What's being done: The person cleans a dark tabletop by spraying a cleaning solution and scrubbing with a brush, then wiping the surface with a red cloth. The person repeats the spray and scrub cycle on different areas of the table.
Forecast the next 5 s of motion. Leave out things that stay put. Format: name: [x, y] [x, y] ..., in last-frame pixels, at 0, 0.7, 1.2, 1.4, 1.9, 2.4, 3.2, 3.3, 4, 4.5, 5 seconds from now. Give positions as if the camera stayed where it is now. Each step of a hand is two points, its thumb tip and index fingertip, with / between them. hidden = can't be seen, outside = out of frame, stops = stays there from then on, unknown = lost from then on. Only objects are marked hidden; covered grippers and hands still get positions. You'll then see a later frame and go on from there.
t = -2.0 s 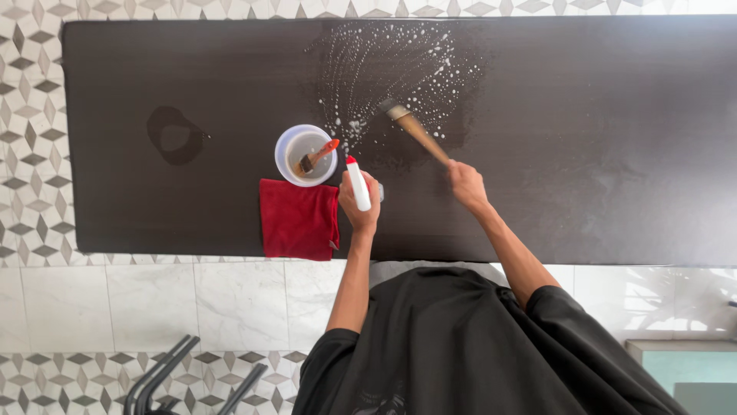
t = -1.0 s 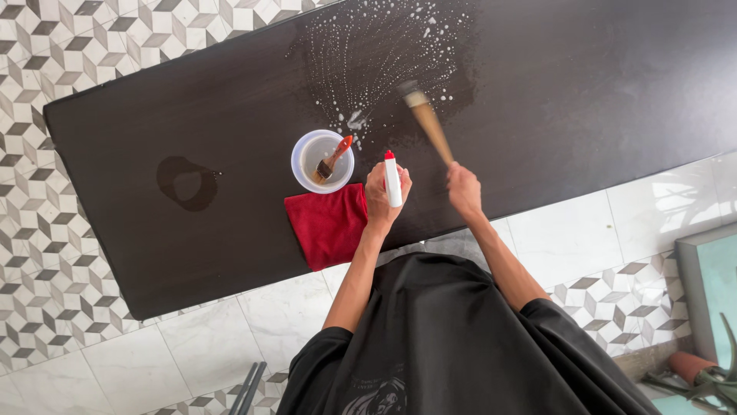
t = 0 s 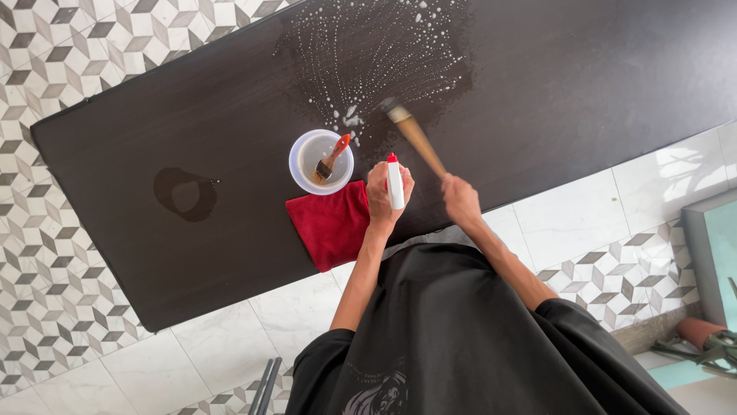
spray bottle with white trigger and red nozzle: [395, 186] [401, 160] [414, 173] [413, 179] [375, 157] [371, 174] [369, 170] [368, 170] [383, 168] [417, 158] [413, 154]
long wooden-handled brush: [416, 137] [409, 124] [415, 60] [377, 76] [367, 82] [371, 63] [347, 76] [339, 51] [374, 38] [412, 60] [436, 36]
left hand: [406, 172]/[400, 171] [408, 139]/[393, 129] [410, 142]/[409, 154] [407, 153]/[406, 158] [377, 142]/[360, 135] [367, 156]/[364, 158] [368, 154]/[363, 158] [368, 154]/[363, 158] [380, 153]/[378, 158] [414, 141]/[412, 146] [423, 136]/[415, 138]
right hand: [448, 176]/[444, 195] [448, 151]/[447, 171] [450, 88]/[447, 95] [418, 97]/[419, 97] [419, 80]/[417, 81] [417, 58]/[415, 62] [392, 56]/[388, 63] [385, 56]/[381, 63] [419, 53]/[413, 59] [468, 53]/[457, 60] [475, 68]/[464, 73]

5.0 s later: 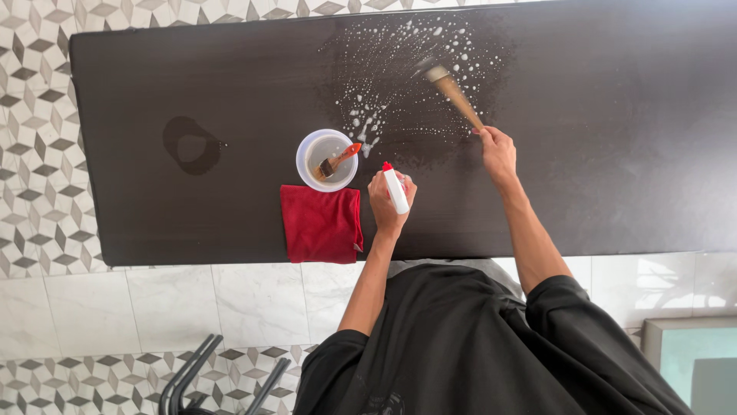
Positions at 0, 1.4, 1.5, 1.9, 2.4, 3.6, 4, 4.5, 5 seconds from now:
spray bottle with white trigger and red nozzle: [396, 191] [381, 157] [380, 159] [382, 152] [382, 154] [386, 160] [387, 165] [385, 170] [383, 172]
long wooden-handled brush: [454, 95] [430, 75] [399, 91] [430, 59] [403, 54] [447, 83] [434, 91] [445, 92] [419, 102]
left hand: [410, 178]/[402, 178] [389, 129]/[381, 133] [387, 128]/[381, 133] [389, 126]/[382, 126] [390, 131]/[383, 118] [396, 137]/[389, 133] [402, 141]/[393, 136] [402, 147]/[394, 138] [399, 153]/[389, 138]
right hand: [479, 134]/[469, 135] [452, 114]/[449, 119] [446, 110]/[441, 116] [442, 102]/[436, 109] [408, 95]/[403, 104] [463, 126]/[454, 132] [453, 129]/[446, 141] [457, 131]/[451, 145] [445, 132]/[441, 147]

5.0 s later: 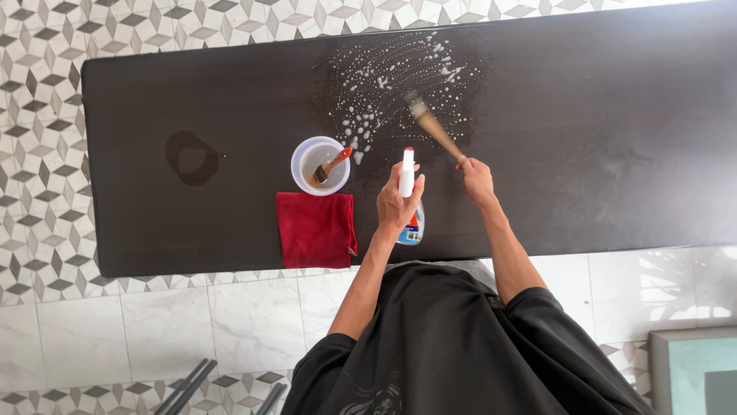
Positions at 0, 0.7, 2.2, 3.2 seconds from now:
spray bottle with white trigger and red nozzle: [408, 197] [401, 210] [392, 190] [394, 194]
long wooden-handled brush: [435, 130] [421, 140] [410, 83] [376, 78]
left hand: [423, 179]/[412, 165] [410, 191]/[397, 187] [399, 178]/[392, 176] [399, 181]/[393, 183]
right hand: [461, 158]/[457, 172] [464, 148]/[466, 163] [448, 89]/[453, 104] [414, 73]/[415, 84]

